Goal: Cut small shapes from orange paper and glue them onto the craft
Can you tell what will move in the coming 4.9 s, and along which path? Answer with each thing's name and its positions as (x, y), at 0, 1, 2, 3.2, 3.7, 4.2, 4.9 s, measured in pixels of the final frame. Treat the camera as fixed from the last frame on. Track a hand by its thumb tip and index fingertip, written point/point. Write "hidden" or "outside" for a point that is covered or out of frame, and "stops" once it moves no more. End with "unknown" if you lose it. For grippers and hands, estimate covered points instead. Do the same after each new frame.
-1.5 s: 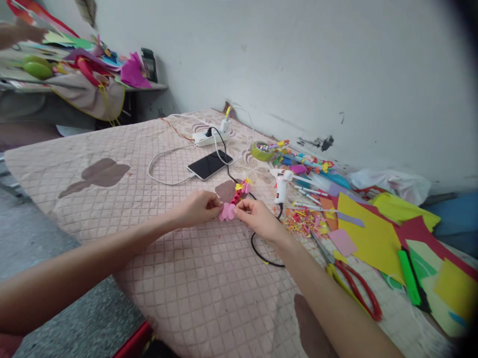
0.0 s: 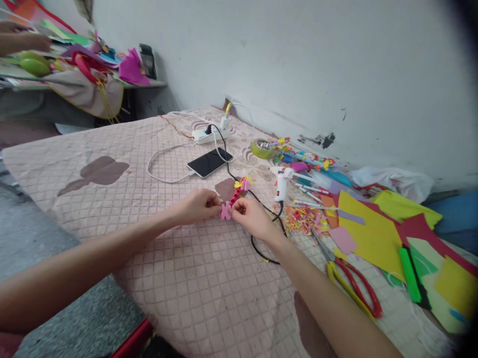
left hand: (220, 211)/(219, 214) (222, 210)/(219, 213) (225, 208)/(223, 203) stops

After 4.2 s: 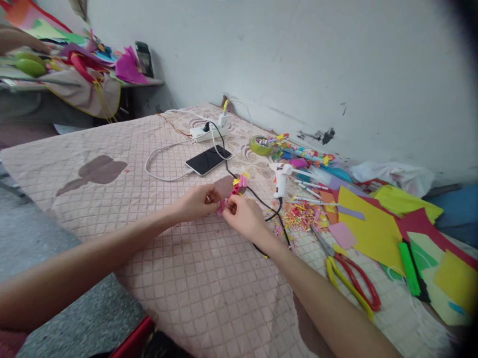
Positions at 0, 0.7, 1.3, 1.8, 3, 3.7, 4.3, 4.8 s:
left hand: (221, 207)/(222, 203) (222, 205)/(221, 202) (223, 204)/(220, 201) (222, 205)/(221, 201) (220, 203)/(219, 198) (224, 204)/(222, 204) (350, 293)/(330, 288) (355, 344)/(334, 336)
right hand: (225, 209)/(228, 213) (234, 206)/(235, 213) (243, 204)/(244, 209) (242, 208)/(240, 210) (276, 217)/(273, 217) (361, 259)/(357, 254) (371, 263)/(365, 268) (342, 274)/(350, 272)

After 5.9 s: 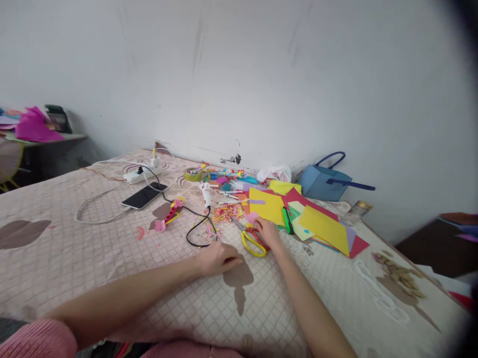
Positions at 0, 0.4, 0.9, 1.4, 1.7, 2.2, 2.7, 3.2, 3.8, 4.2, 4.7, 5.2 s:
orange paper sheet: (243, 205) (243, 205) (243, 205) (243, 205) (243, 205) (243, 205) (246, 207) (258, 206) (240, 213) (226, 219) (229, 227) (230, 241)
small pink paper square: (252, 217) (262, 212) (280, 205) (274, 218) stops
left hand: (242, 262)/(235, 267) (240, 260)/(234, 265) (240, 258)/(233, 265) (239, 258)/(230, 264) (240, 258)/(230, 264) (240, 258)/(232, 265) (240, 257)/(233, 263) (240, 257)/(233, 263) (230, 224)/(235, 232) (213, 207)/(222, 209) (221, 217)/(223, 215) unknown
right hand: (257, 223)/(253, 222) (260, 220)/(255, 218) (266, 220)/(266, 209) (251, 224)/(247, 220) (252, 223)/(248, 218) (251, 224)/(250, 219) (249, 219)/(249, 215) (271, 204)/(267, 208) unknown

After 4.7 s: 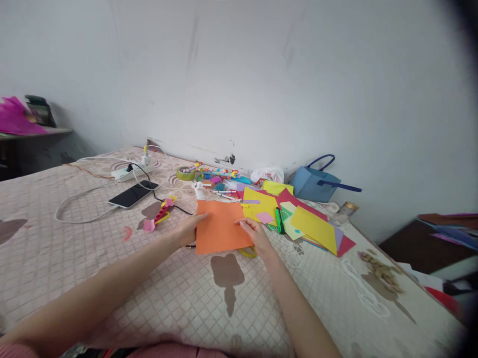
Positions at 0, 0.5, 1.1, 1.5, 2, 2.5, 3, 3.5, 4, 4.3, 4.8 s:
orange paper sheet: (222, 227) (222, 241) (221, 255) (219, 248) (217, 243) (220, 242) (231, 232) (234, 220) (227, 238) (222, 255) (219, 255)
red and yellow scissors: (248, 252) (248, 252) (248, 252) (248, 252) (251, 236) (251, 219) (259, 225) stops
right hand: (241, 222)/(236, 223) (244, 225)/(241, 227) (256, 209)/(258, 205) (255, 218)/(255, 220) (248, 237)/(251, 229) (254, 221)/(247, 222) (253, 223)/(255, 214) (256, 231)/(251, 221) (252, 259)/(247, 252) (250, 284)/(243, 278) (243, 267)/(244, 275)

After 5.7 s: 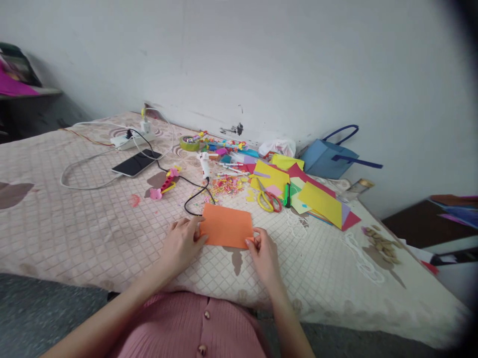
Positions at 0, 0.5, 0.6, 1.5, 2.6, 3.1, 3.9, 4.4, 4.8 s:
orange paper sheet: (227, 226) (226, 226) (226, 227) (229, 226) (230, 228) (231, 228) (228, 219) (228, 215) (214, 211)
left hand: (204, 235)/(205, 223) (204, 237)/(205, 220) (203, 236)/(204, 218) (211, 247)/(233, 249) (170, 244)/(194, 236) (213, 233)/(213, 217) (209, 230)/(211, 221) (206, 222)/(209, 217) (196, 218)/(197, 213)
right hand: (249, 240)/(251, 231) (253, 244)/(252, 232) (254, 244)/(254, 230) (256, 245)/(254, 231) (241, 277)/(244, 249) (242, 277)/(242, 248) (260, 233)/(260, 223) (255, 224)/(256, 211) (266, 201)/(271, 197)

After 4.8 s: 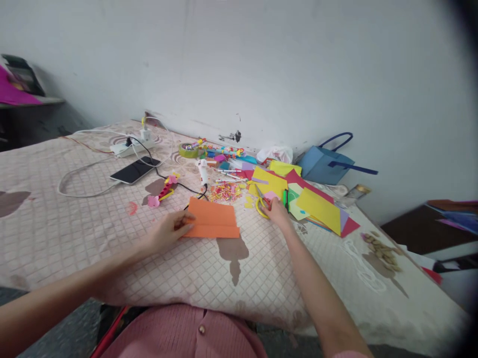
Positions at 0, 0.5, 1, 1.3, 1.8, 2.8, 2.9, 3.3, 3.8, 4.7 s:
red and yellow scissors: (262, 203) (271, 208) (275, 244) (273, 246) (270, 246) (270, 249) stops
left hand: (194, 225)/(195, 220) (207, 223)/(211, 220) (222, 226)/(219, 229) (223, 227)/(215, 230) (222, 227)/(215, 230) (231, 232)/(231, 234) (231, 233)/(236, 233) (226, 246)/(244, 244) (225, 250)/(244, 243) (226, 251)/(244, 241)
right hand: (264, 207)/(269, 203) (271, 217)/(275, 211) (271, 255)/(271, 237) (271, 258)/(271, 240) (269, 256)/(269, 240) (269, 256)/(269, 243) stops

